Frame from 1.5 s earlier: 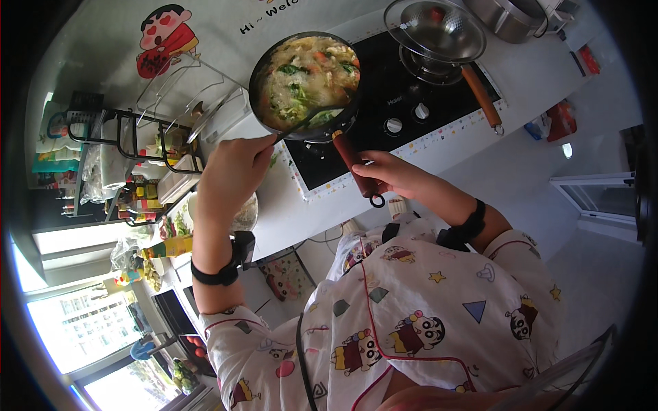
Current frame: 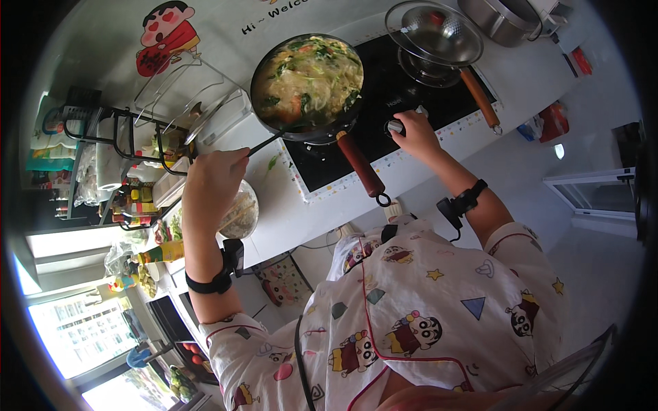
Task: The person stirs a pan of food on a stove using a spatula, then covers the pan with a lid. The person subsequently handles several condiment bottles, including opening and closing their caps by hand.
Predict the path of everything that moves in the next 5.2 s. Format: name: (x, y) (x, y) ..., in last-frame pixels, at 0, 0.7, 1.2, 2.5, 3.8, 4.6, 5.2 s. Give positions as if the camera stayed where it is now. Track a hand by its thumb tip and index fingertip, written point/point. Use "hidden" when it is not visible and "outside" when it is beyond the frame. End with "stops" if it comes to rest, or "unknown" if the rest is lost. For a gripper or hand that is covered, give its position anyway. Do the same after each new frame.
dark green spatula: (278, 136) (303, 84) (293, 125) (272, 136) (241, 105) (305, 72) (275, 131)
left hand: (247, 159)/(248, 150) (288, 110)/(286, 109) (262, 151)/(264, 141) (240, 182)/(241, 168) (230, 144)/(227, 132) (289, 100)/(289, 87) (237, 155)/(246, 143)
right hand: (396, 131)/(399, 118) (396, 131)/(397, 124) (396, 127)/(399, 123) (382, 147)/(382, 149) (348, 165)/(348, 164) stops

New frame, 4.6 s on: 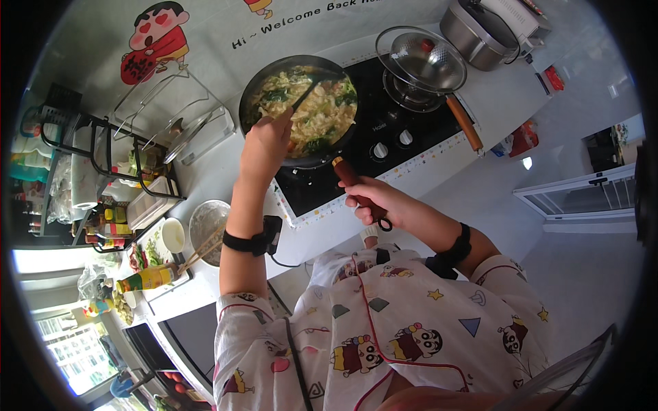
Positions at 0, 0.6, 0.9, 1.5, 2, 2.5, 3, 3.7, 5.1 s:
dark green spatula: (305, 94) (273, 153) (261, 137) (282, 161) (240, 127) (291, 94) (294, 132) (283, 106) (281, 176)
left hand: (287, 122)/(287, 108) (233, 178)/(243, 165) (218, 172)/(219, 160) (259, 175)/(258, 174) (226, 154)/(223, 162) (280, 124)/(278, 117) (257, 173)/(270, 155) (258, 140)/(257, 126) (268, 231)/(264, 213)
right hand: (348, 188)/(343, 187) (347, 185)/(345, 184) (345, 185)/(348, 186) (345, 187)/(348, 187) (343, 186)/(347, 188) (343, 187)/(345, 189) (345, 184)/(350, 187) (357, 189)/(352, 191) (392, 182)/(376, 183)

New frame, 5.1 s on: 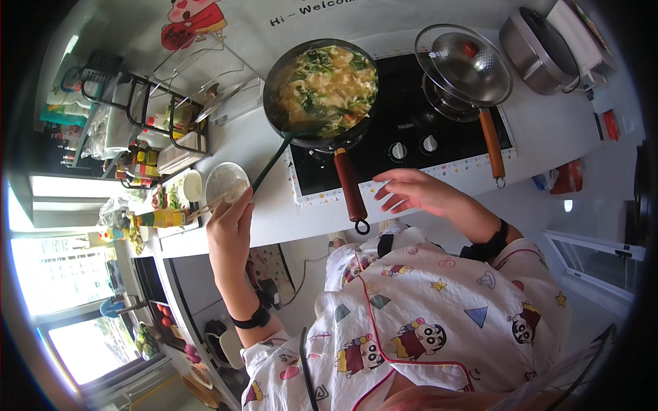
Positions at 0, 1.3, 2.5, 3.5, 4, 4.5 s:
dark green spatula: (276, 157) (176, 210) (199, 218) stops
left hand: (250, 204)/(248, 188) (192, 246)/(183, 239) (144, 266)/(137, 257) unknown
right hand: (385, 187)/(373, 184) (358, 179)/(362, 157) (313, 383)/(292, 375) unknown

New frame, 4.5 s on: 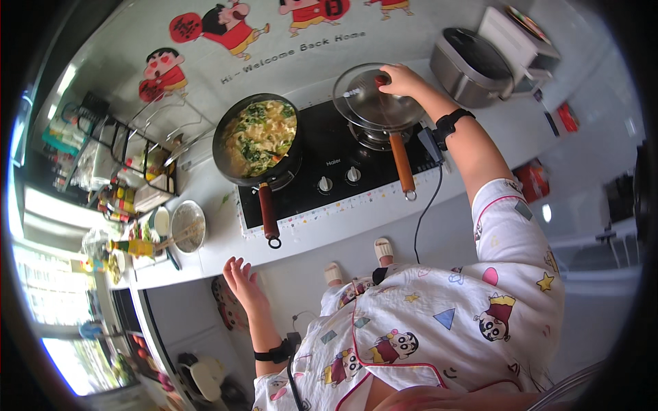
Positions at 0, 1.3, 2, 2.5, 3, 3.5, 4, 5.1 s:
glass lid with red knob: (378, 96) (254, 132) stops
steel saucepan with wooden handle: (385, 108) (385, 108) (385, 108) (385, 108) (385, 100) (448, 110) (492, 133) (526, 128)
left hand: (233, 263)/(234, 257) (211, 264)/(215, 259) (204, 264)/(209, 260) (215, 263)/(219, 260) (237, 253)/(241, 249) (252, 266)/(252, 262) (267, 257)/(264, 253) (260, 271)/(255, 269)
right hand: (382, 88)/(382, 69) (253, 121)/(255, 112) (248, 126)/(251, 117) (259, 109)/(263, 92) (399, 164)/(397, 166) (458, 198)/(461, 194) (489, 198)/(492, 198) (515, 161)/(515, 167)

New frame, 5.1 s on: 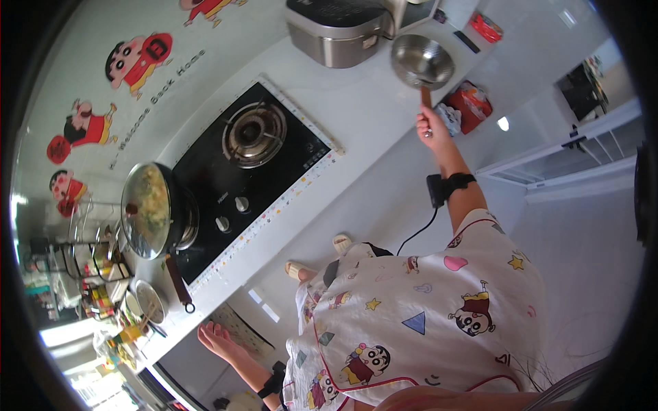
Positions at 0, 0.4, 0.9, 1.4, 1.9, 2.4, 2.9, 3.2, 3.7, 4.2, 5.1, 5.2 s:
black pan with red-brown handle: (153, 210) (153, 210) (154, 213) (150, 216) (149, 216) (147, 215) (159, 193) (186, 152) (237, 113) (233, 114) (236, 119) (236, 119)
glass lid with red knob: (145, 210) (145, 210) (145, 210) (145, 210) (145, 210) (145, 210) (145, 210) (145, 210) (145, 210) (145, 210) (239, 114) (239, 115)
left hand: (202, 327)/(201, 324) (196, 324)/(196, 320) (175, 284)/(188, 277) (179, 275)/(180, 274) (183, 284)/(182, 289) (187, 288)/(187, 292) (195, 281)/(196, 285) (219, 253)/(221, 260) (272, 209)/(274, 215) (288, 196)/(292, 202) (227, 98)/(214, 100) (227, 99)/(215, 100)
right hand: (421, 106)/(424, 113) (441, 82)/(433, 87) (249, 218)/(243, 205) (170, 275)/(178, 281) (174, 281)/(181, 284) (173, 286)/(177, 286) (179, 276)/(183, 273) (202, 245)/(205, 244) (251, 200)/(252, 202) (264, 192)/(267, 196) (296, 174)/(296, 185) (302, 174)/(300, 184)

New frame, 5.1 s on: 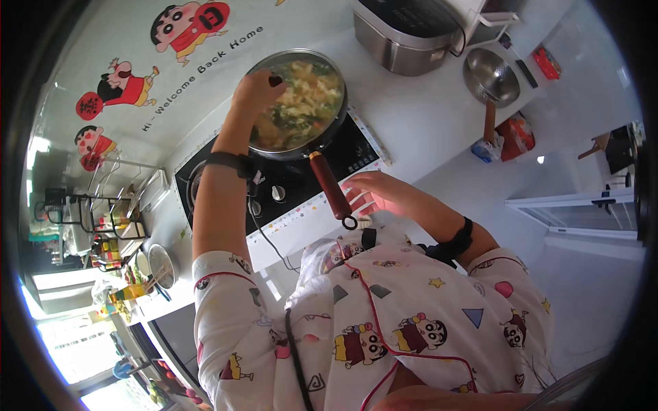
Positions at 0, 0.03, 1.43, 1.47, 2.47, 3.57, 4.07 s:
glass lid with red knob: (293, 100) (293, 101) (292, 102) (292, 101) (252, 114) stops
left hand: (286, 84)/(272, 82) (286, 85)/(272, 83) (289, 86)/(277, 83) (289, 86)/(276, 82) (238, 250)/(232, 239) (175, 382)/(178, 372) (141, 359)/(141, 360)
right hand: (347, 182)/(343, 191) (353, 184)/(347, 191) (344, 86)/(344, 84) (344, 91)/(344, 90) (350, 212)/(358, 212) (168, 380)/(169, 372) (137, 356)/(131, 349)

